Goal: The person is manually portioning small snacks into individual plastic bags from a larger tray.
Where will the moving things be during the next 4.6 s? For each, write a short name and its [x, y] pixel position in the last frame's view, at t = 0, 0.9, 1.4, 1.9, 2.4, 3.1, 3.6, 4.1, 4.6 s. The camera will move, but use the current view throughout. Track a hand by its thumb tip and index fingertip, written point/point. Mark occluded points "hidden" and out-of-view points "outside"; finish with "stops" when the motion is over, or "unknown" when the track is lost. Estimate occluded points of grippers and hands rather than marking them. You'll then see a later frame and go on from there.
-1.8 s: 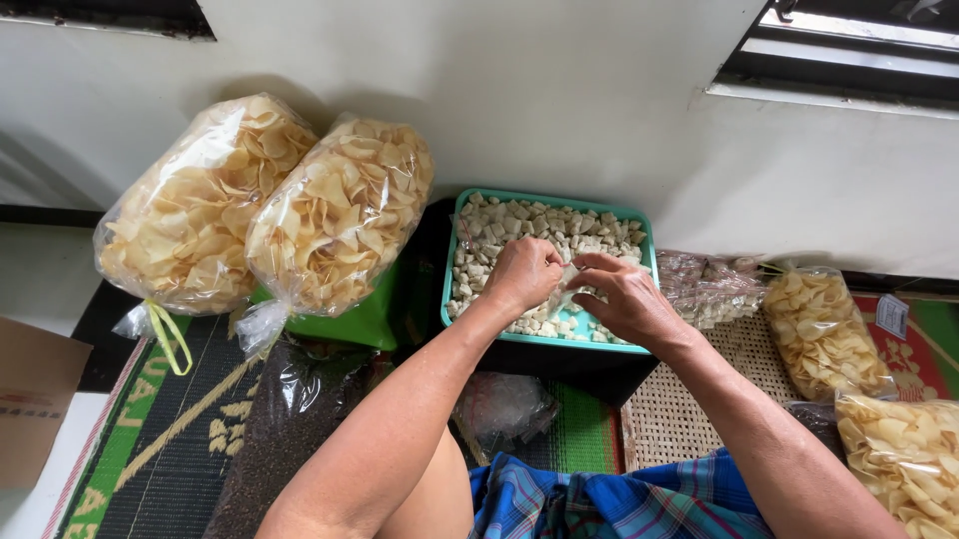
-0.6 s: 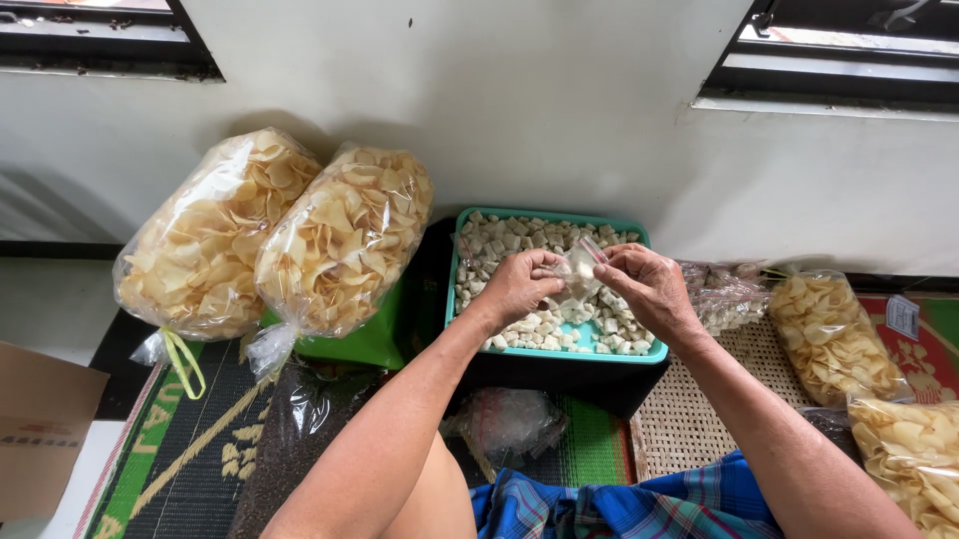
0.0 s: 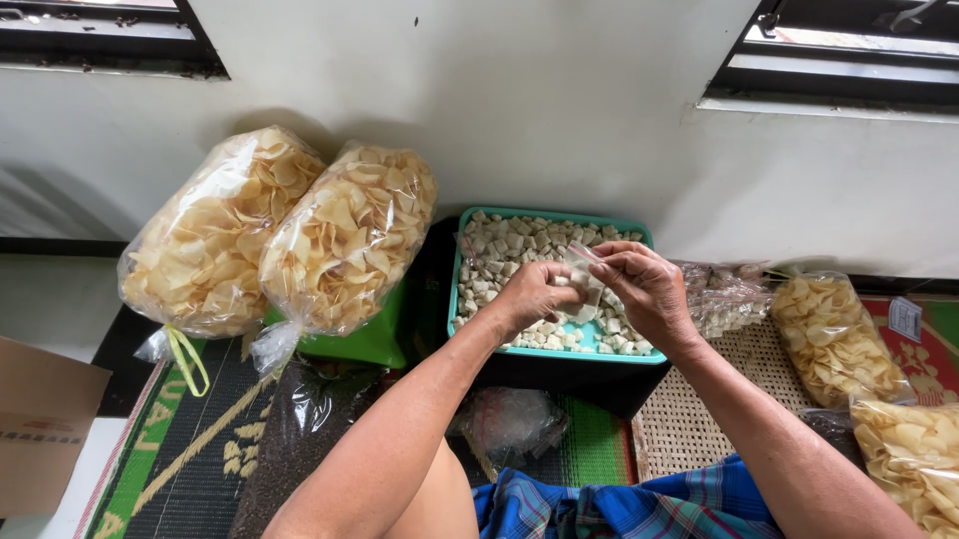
small clear zip bag with red seal: [581, 284] [580, 276] [578, 274] [578, 279] [564, 278] [571, 291] [557, 289] [547, 285] [571, 298]
left hand: [585, 300]/[583, 282] [573, 270]/[576, 267] [584, 302]/[572, 256] [574, 275]/[574, 264] [575, 310]/[565, 295] [572, 286]/[570, 277] [560, 259]/[558, 258] [550, 259]/[551, 257] [581, 265]/[580, 260]
right hand: [591, 266]/[595, 269] [597, 257]/[593, 271] [587, 267]/[590, 279] [588, 268]/[586, 274] [579, 275]/[578, 268] [577, 277]/[575, 269] [580, 276]/[579, 272] [572, 273]/[574, 272] [600, 293]/[602, 285]

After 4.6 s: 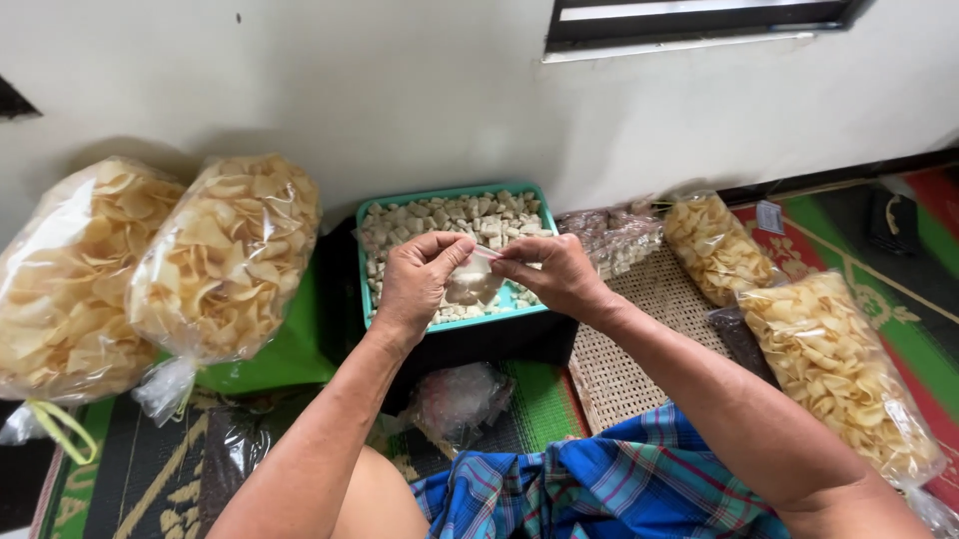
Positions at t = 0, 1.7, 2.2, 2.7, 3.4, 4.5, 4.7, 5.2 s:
small clear zip bag with red seal: [472, 275] [661, 247] [668, 246] hidden hidden hidden hidden hidden
right hand: [497, 264]/[498, 257] [648, 267]/[658, 258] [646, 285]/[661, 276] [636, 291]/[640, 304] [487, 405]/[491, 396] [474, 383]/[480, 384] [483, 385]/[483, 373] [467, 411]/[467, 387]

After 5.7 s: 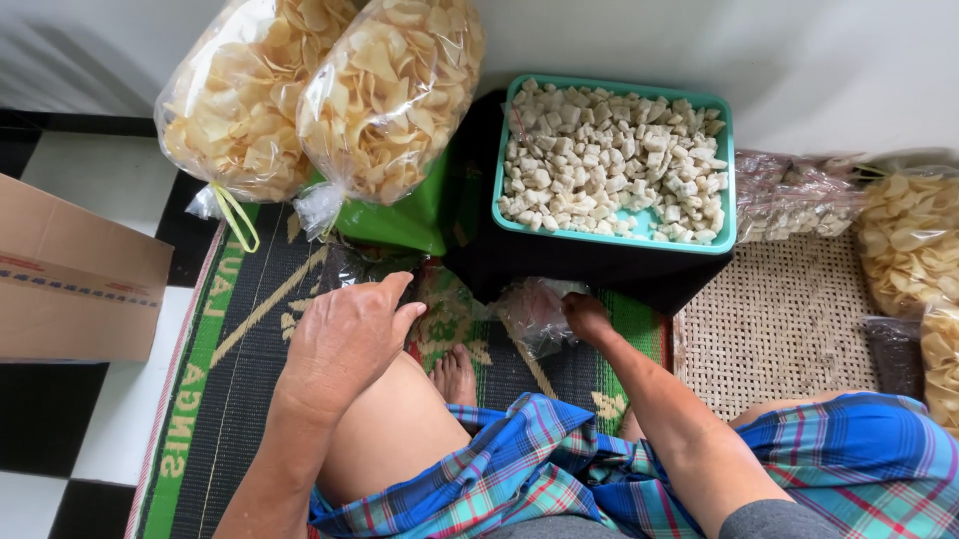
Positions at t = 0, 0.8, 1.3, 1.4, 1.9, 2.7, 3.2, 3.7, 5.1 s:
small clear zip bag with red seal: [520, 118] [520, 118] [520, 118] [520, 118] [515, 115] [506, 108] [527, 176] [583, 197] [612, 200]
small clear zip bag with red seal: hidden [577, 286] [607, 255] [605, 257] [646, 214] [584, 100] [572, 90] stops
left hand: [414, 310]/[407, 284] [475, 323]/[475, 291] [524, 171]/[503, 150] [516, 142]/[490, 130] [501, 120]/[478, 96] [469, 113]/[471, 112] [518, 171]/[514, 169] [604, 188]/[595, 188] [615, 173]/[615, 190]
right hand: [564, 307]/[559, 307] [583, 292]/[578, 288] [614, 251]/[598, 249] [614, 257]/[598, 252] [656, 215]/[647, 201] [600, 91]/[607, 91] [551, 194]/[552, 177] [587, 208]/[593, 188] [623, 190]/[608, 191]

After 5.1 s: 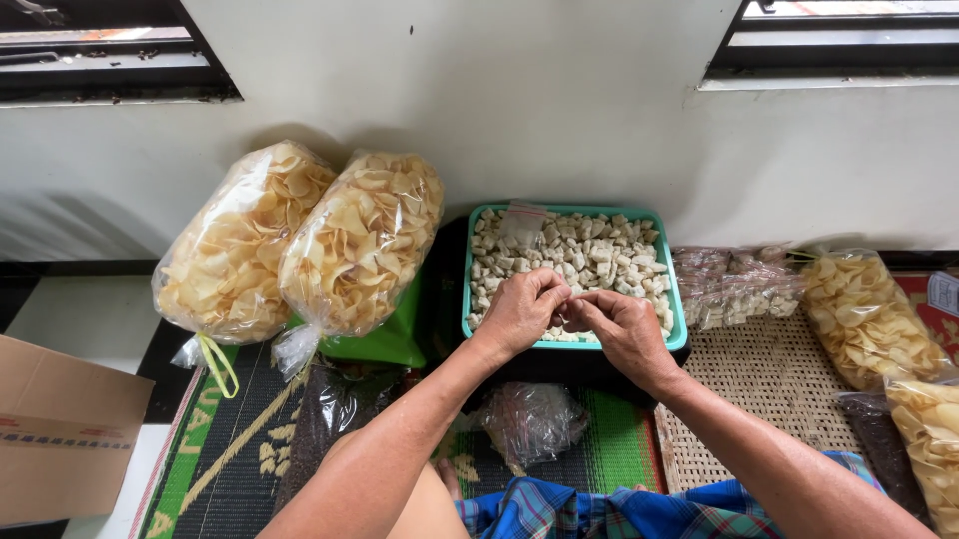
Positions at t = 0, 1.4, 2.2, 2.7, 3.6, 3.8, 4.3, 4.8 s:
small clear zip bag with red seal: [566, 311] [578, 306] [573, 293] [572, 303] [570, 306] [568, 291] [566, 284] [562, 283]
left hand: [566, 289]/[568, 303] [577, 305]/[573, 298] [572, 295]/[573, 301] [554, 299]/[561, 294] [556, 298]/[560, 305] [553, 288]/[557, 297] [558, 274]/[566, 278] [553, 274]/[561, 274]
right hand: [573, 304]/[561, 305] [584, 301]/[578, 300] [583, 299]/[581, 301] [582, 308]/[586, 311] [585, 319]/[588, 314] [594, 299]/[588, 279] [563, 342]/[581, 316] [604, 310]/[599, 297]

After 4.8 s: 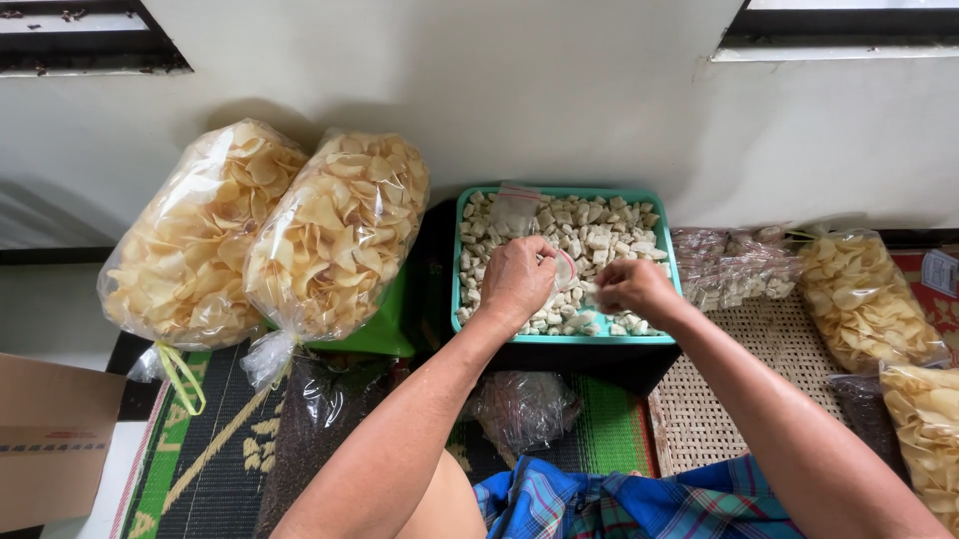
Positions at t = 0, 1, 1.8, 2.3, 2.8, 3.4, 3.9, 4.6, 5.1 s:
small clear zip bag with red seal: [559, 273] [575, 275] [562, 270] [556, 268] [565, 270] [560, 268] [559, 270] [572, 269] [581, 267]
left hand: [549, 263]/[558, 262] [565, 267]/[574, 267] [555, 255]/[562, 249] [546, 255]/[554, 248] [558, 260]/[568, 260] [557, 259]/[566, 258] [550, 251]/[558, 246] [563, 264]/[574, 267] [567, 264]/[578, 268]
right hand: [600, 297]/[595, 283] [597, 268]/[599, 250] [583, 329]/[591, 312] [576, 318]/[577, 313] [591, 253]/[590, 239] [586, 314]/[583, 305] [564, 324]/[571, 311] [588, 259]/[588, 239] [590, 252]/[592, 243]

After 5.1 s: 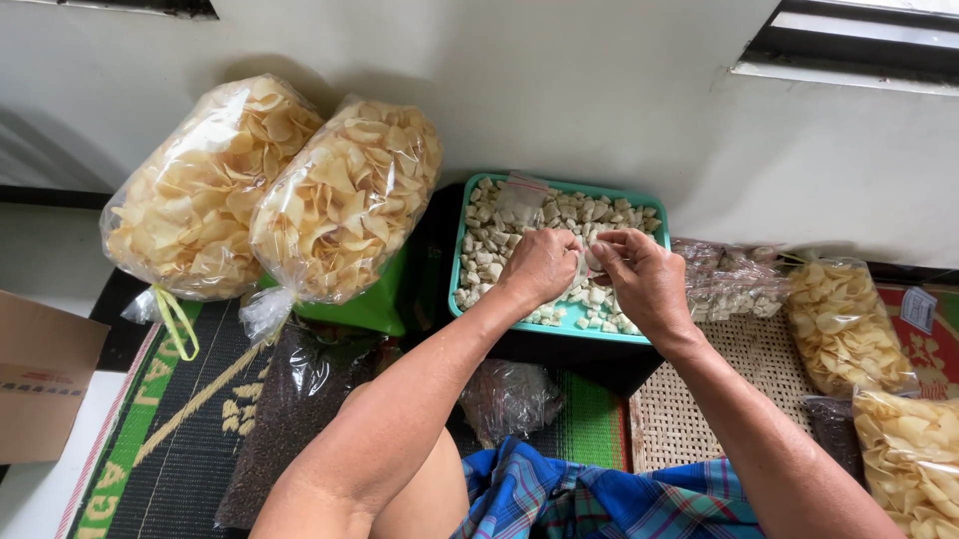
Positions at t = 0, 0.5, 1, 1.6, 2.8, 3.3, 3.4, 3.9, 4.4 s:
left hand: [572, 256]/[581, 263] [569, 254]/[579, 263] [566, 252]/[576, 259] [574, 253]/[584, 258] [588, 295]/[581, 260] [593, 290]/[582, 273] [594, 289]/[583, 274] [589, 254]/[589, 255] [593, 273]/[592, 254]
right hand: [597, 246]/[600, 237] [602, 249]/[604, 245] [582, 256]/[593, 248] [583, 270]/[587, 259] [615, 261]/[622, 252] [596, 275]/[600, 268] [603, 273]/[604, 267] [600, 274]/[607, 277] [609, 273]/[603, 268]

